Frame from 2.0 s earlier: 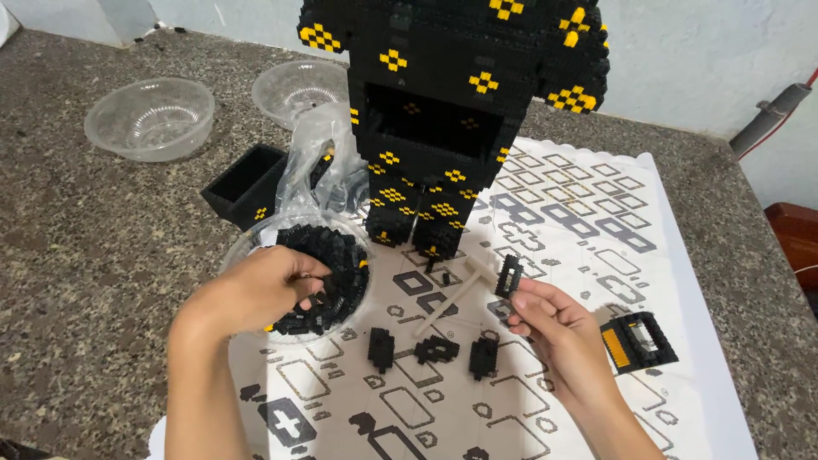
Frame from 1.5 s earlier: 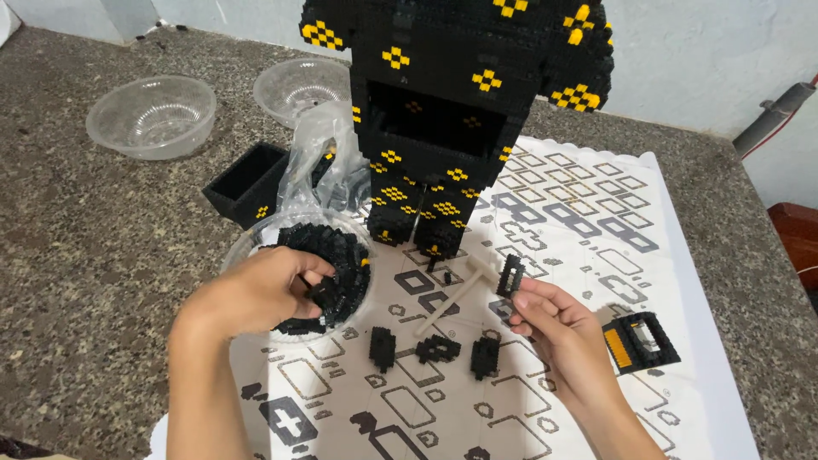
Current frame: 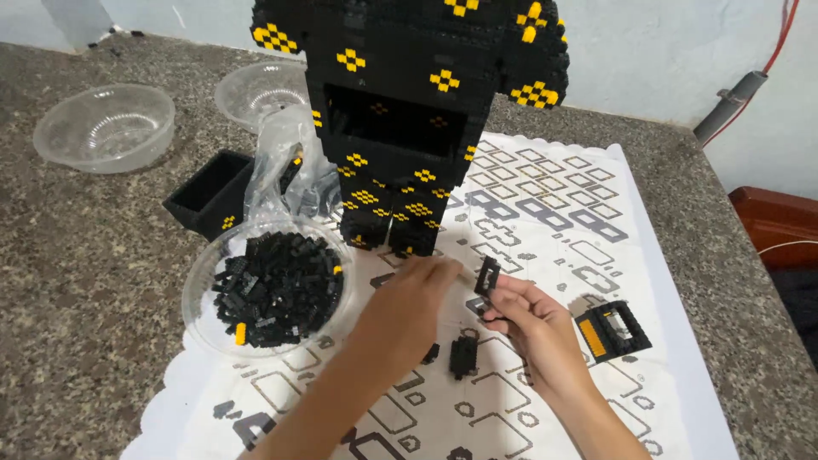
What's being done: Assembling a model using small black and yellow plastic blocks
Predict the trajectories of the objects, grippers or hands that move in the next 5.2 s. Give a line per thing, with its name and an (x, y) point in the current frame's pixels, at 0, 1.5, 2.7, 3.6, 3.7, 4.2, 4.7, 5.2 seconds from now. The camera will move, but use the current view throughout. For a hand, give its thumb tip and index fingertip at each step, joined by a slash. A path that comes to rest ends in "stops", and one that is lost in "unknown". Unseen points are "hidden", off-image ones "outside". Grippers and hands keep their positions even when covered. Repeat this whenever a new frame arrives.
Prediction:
small black rectangular block assembly: (487, 277) (476, 295) (480, 299) (478, 298) (477, 298) (470, 304) (496, 311) (495, 302)
left hand: (419, 303)/(457, 277) (429, 286)/(443, 266) (431, 282)/(448, 264) (438, 279)/(446, 252) (439, 283)/(448, 237) (412, 284)/(441, 260) (436, 274)/(457, 262) (473, 287)/(483, 280)
right hand: (495, 296)/(487, 281) (490, 305)/(486, 291) (495, 293)/(487, 290) (491, 297)/(481, 290) (482, 306)/(482, 289) (480, 324)/(476, 289) (496, 329)/(485, 286) (494, 294)/(498, 282)

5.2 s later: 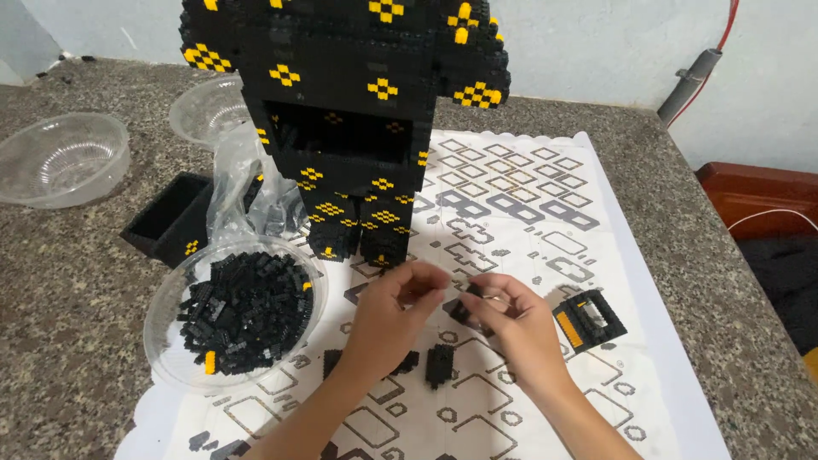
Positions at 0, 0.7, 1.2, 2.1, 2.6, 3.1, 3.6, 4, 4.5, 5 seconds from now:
small black rectangular block assembly: (465, 305) (471, 279) (459, 285) (455, 298) (453, 301) stops
right hand: (463, 298)/(467, 285) (478, 293)/(483, 273) (461, 305)/(461, 275) (464, 300)/(461, 289) (461, 304)/(458, 293) (460, 306)/(453, 296) stops

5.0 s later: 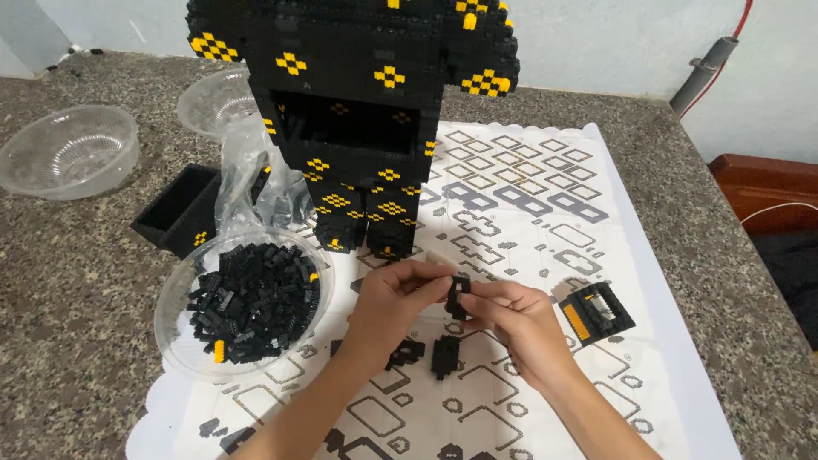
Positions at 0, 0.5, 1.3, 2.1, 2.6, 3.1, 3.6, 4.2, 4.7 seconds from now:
small black rectangular block assembly: (458, 298) (456, 298) (462, 301) (466, 303) (467, 304) (476, 294) (479, 305) (466, 294) (469, 294)
small white plastic hammer: hidden hidden (434, 266) (434, 266) (434, 266) (425, 286) (435, 280) (449, 279) (442, 291)
left hand: (448, 282)/(453, 272) (446, 283)/(451, 274) (447, 291)/(451, 272) (451, 288)/(453, 275) (453, 291)/(453, 279) (436, 292)/(430, 272) (436, 275)/(448, 271) (443, 285)/(451, 280) (437, 292)/(441, 289)
right hand: (466, 304)/(464, 290) (466, 304)/(465, 294) (473, 307)/(471, 296) (476, 308)/(473, 295) (479, 310)/(476, 296) (480, 289)/(473, 276) (480, 302)/(475, 276) stops

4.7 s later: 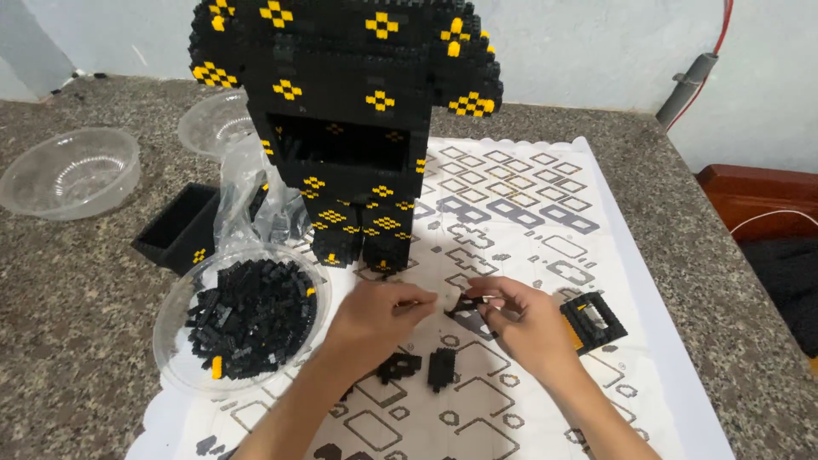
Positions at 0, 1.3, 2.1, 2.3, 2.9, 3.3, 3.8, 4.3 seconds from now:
small white plastic hammer: (436, 303) (440, 307) (446, 295) (449, 293) (438, 300) (430, 283) (435, 291) (430, 313)
left hand: (431, 304)/(435, 301) (446, 313)/(449, 309) (444, 299)/(450, 292) (447, 299)/(454, 286) (441, 303)/(443, 292) (416, 294)/(431, 271) (431, 306)/(440, 293) (316, 242)/(323, 256)
right hand: (478, 310)/(466, 283) (464, 324)/(469, 280) (466, 328)/(470, 277) (465, 327)/(474, 277) (465, 328)/(466, 280) (467, 332)/(464, 284) (467, 331)/(464, 277) (456, 332)/(457, 283)

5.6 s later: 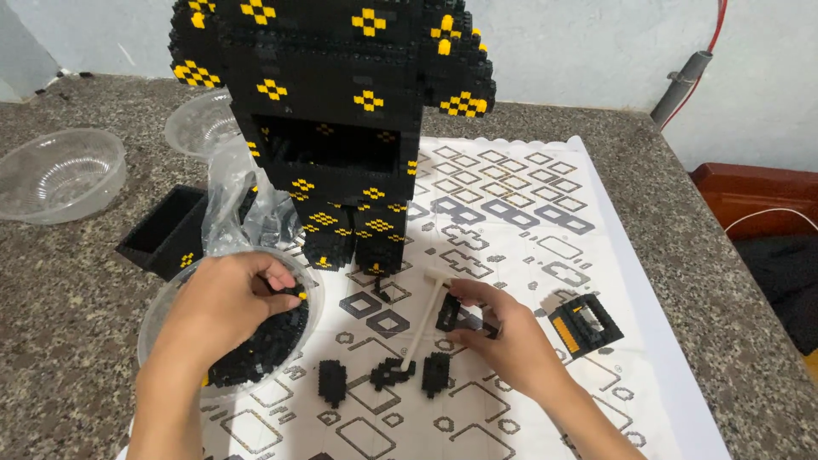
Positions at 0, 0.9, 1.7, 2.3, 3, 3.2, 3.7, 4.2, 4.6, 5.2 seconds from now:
left hand: (291, 306)/(288, 297) (239, 268)/(263, 265) (240, 303)/(285, 295) (202, 317)/(257, 307) (247, 351)/(255, 342) (225, 329)/(248, 338) (256, 354)/(262, 336) (250, 341)/(246, 341) (232, 372)/(267, 310) (235, 292)/(237, 291)

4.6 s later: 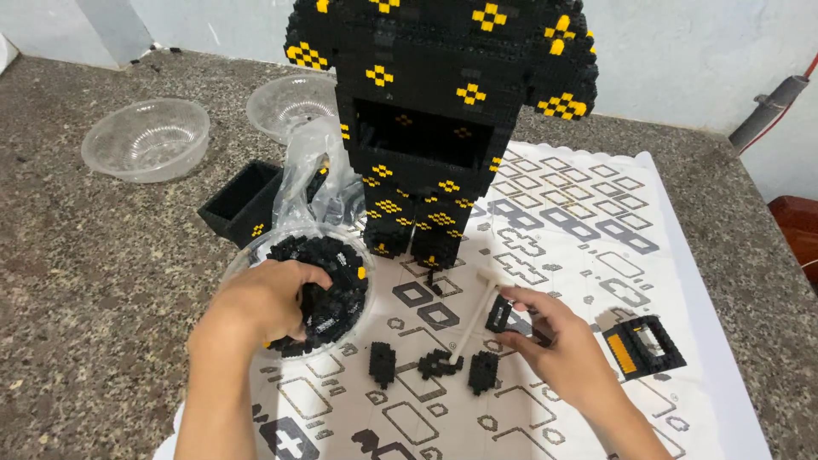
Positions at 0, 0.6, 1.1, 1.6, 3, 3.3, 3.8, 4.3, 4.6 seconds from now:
left hand: (294, 340)/(327, 287) (307, 265)/(307, 264) (277, 306)/(324, 311) (304, 305)/(322, 305) (314, 315)/(321, 299) (325, 297)/(281, 300) (320, 314)/(309, 299) (319, 317)/(305, 314) (328, 268)/(323, 285)

